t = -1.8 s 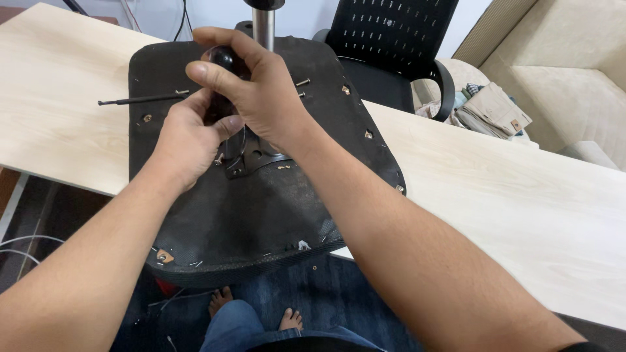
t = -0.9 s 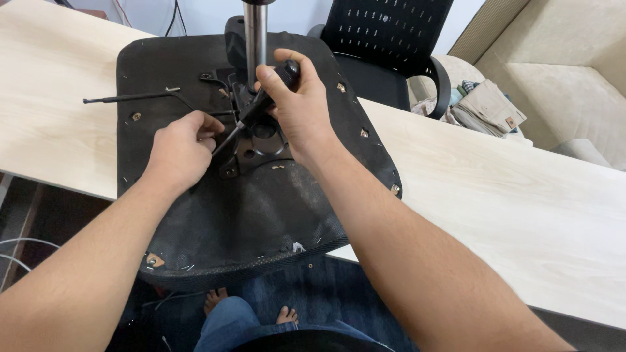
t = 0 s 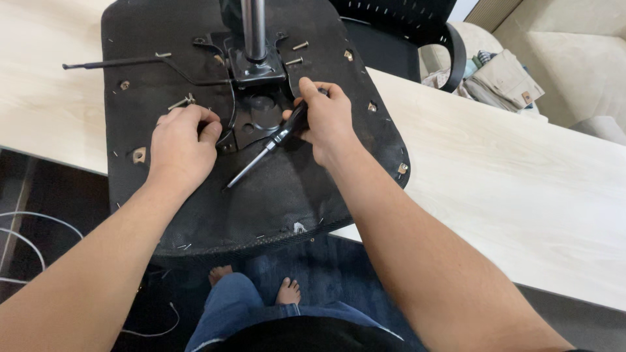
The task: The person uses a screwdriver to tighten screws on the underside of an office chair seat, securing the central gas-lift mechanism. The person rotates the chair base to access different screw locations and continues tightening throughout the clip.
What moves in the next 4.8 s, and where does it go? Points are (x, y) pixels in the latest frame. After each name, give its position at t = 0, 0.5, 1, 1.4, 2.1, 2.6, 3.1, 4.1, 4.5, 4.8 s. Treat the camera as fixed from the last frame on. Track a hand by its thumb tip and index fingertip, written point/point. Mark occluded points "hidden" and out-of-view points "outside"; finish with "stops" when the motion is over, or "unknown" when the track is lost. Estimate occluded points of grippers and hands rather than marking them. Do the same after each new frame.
black-handled screwdriver: (282, 135) (277, 130) (283, 124) (304, 111) (311, 123) (331, 133) (334, 149) (327, 141) (325, 151) (314, 160)
black office chair seat with gas-lift mechanism: (256, 119) (256, 119) (256, 119) (258, 116) (245, 114) (246, 112) (246, 116) (236, 116) (235, 114) (230, 110)
left hand: (215, 126)/(213, 123) (210, 121)/(209, 122) (220, 119)/(212, 121) (246, 129)/(238, 122) (218, 122)/(210, 95) (156, 130)/(124, 108) (131, 131)/(120, 111) (141, 133)/(91, 114) (141, 119)/(103, 97) (132, 105)/(96, 81)
right hand: (304, 79)/(305, 88) (306, 79)/(305, 90) (318, 75)/(315, 84) (339, 68)/(336, 76) (350, 76)/(346, 86) (360, 96)/(363, 98) (372, 114)/(372, 116) (359, 110)/(359, 114) (363, 122)/(363, 125) (355, 133)/(357, 135)

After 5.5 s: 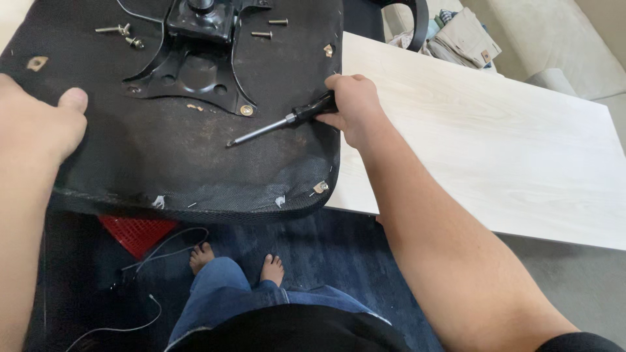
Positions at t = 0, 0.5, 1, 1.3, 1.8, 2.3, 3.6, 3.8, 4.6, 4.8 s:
black-handled screwdriver: (295, 116) (290, 132) (285, 132) (287, 123) (288, 120) (287, 119) (286, 86) (290, 83) (298, 57) (299, 56)
black office chair seat with gas-lift mechanism: (191, 80) (203, 67) (216, 71) (213, 81) (210, 90) (212, 90) (217, 86) (229, 72) stops
left hand: (75, 95)/outside (79, 88)/(11, 71) (70, 80)/(12, 65) (77, 91)/(52, 60) (68, 93)/(58, 75) (65, 95)/(62, 79) (139, 98)/(145, 82) (185, 91)/(193, 76) (225, 104)/(230, 97) (234, 110)/(236, 107)
right hand: (331, 81)/(333, 86) (326, 95)/(330, 97) (329, 92)/(328, 102) (332, 92)/(332, 99) (330, 92)/(334, 96) (328, 91)/(331, 95) (331, 56)/(333, 61) (337, 53)/(339, 58) outside outside

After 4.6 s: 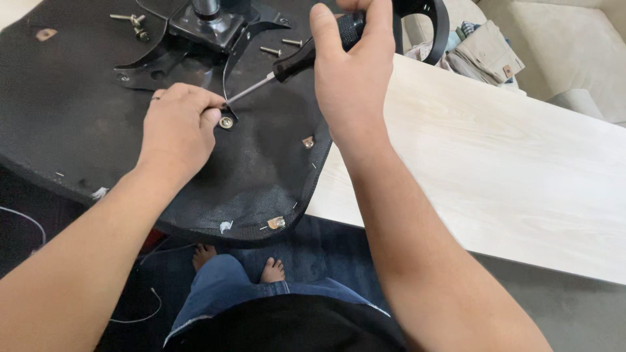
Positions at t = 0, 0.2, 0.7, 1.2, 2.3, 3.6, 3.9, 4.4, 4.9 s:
black-handled screwdriver: (286, 68) (284, 68) (247, 72) (239, 51) (221, 57) (204, 25) (206, 16) (195, 17) (195, 18)
left hand: (215, 111)/(221, 103) (223, 118)/(226, 114) (227, 120)/(222, 113) (224, 120)/(218, 113) (229, 123)/(221, 118) (232, 47)/(211, 52) (223, 24)/(213, 17) (208, 13)/(206, 10) (214, 18)/(208, 20)
right hand: (319, 5)/(336, 10) (307, 9)/outside (239, 24)/outside (210, 14)/outside (190, 12)/(216, 29) outside outside outside outside

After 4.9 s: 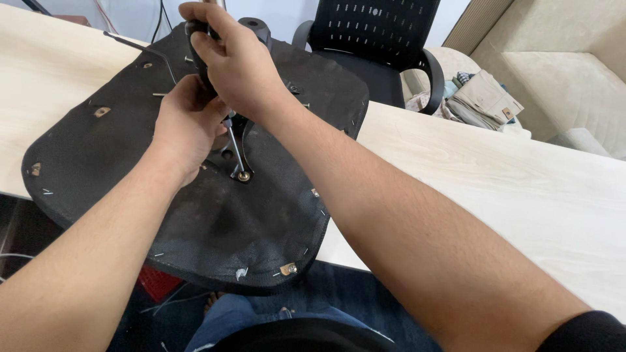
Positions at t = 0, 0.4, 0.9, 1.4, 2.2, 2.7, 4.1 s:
black-handled screwdriver: (215, 96) (213, 95) (211, 102) (216, 98) (212, 99) (203, 100) (214, 95)
left hand: (230, 94)/(226, 96) (233, 100)/(230, 100) (242, 111)/(214, 104) (234, 102)/(230, 106) (239, 107)/(215, 102) (228, 101)/(222, 103) (231, 100)/(222, 101)
right hand: (191, 36)/(183, 6) (195, 40)/(182, 5) (190, 52)/(182, 17) (191, 36)/(184, 7) (191, 45)/(181, 10) (185, 56)/(180, 14) (171, 51)/(174, 13)

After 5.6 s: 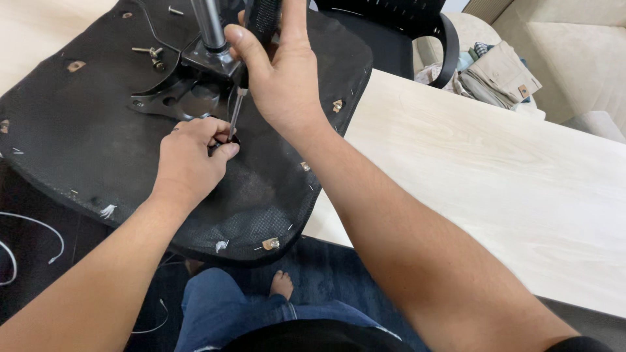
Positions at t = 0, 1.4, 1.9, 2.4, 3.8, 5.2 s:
black-handled screwdriver: (245, 76) (217, 69) (213, 67) (214, 63) (210, 63) (203, 62)
right hand: (233, 31)/outside outside outside outside outside outside

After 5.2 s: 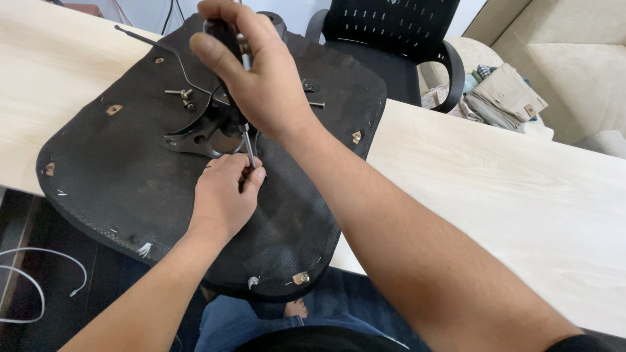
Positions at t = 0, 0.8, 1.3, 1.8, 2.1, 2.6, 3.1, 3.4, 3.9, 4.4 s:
black-handled screwdriver: (238, 108) (230, 110) (233, 109) (235, 105) (230, 107) (230, 102) stops
left hand: (260, 171)/(256, 168) (261, 171)/(252, 173) (254, 134)/(257, 141) (255, 112)/(250, 110) (251, 104)/(243, 108) (239, 94)/(233, 89) (253, 106)/(231, 93) (248, 98)/(237, 95) (242, 102)/(232, 97) (248, 102)/(240, 94)
right hand: (202, 44)/(206, 11) (193, 41)/(189, 12) (197, 50)/(198, 11) (205, 47)/(208, 14) (209, 37)/(201, 3) (205, 44)/(205, 11) (195, 57)/(198, 13) (199, 49)/(183, 6) (207, 45)/(195, 5) (213, 51)/(207, 10)

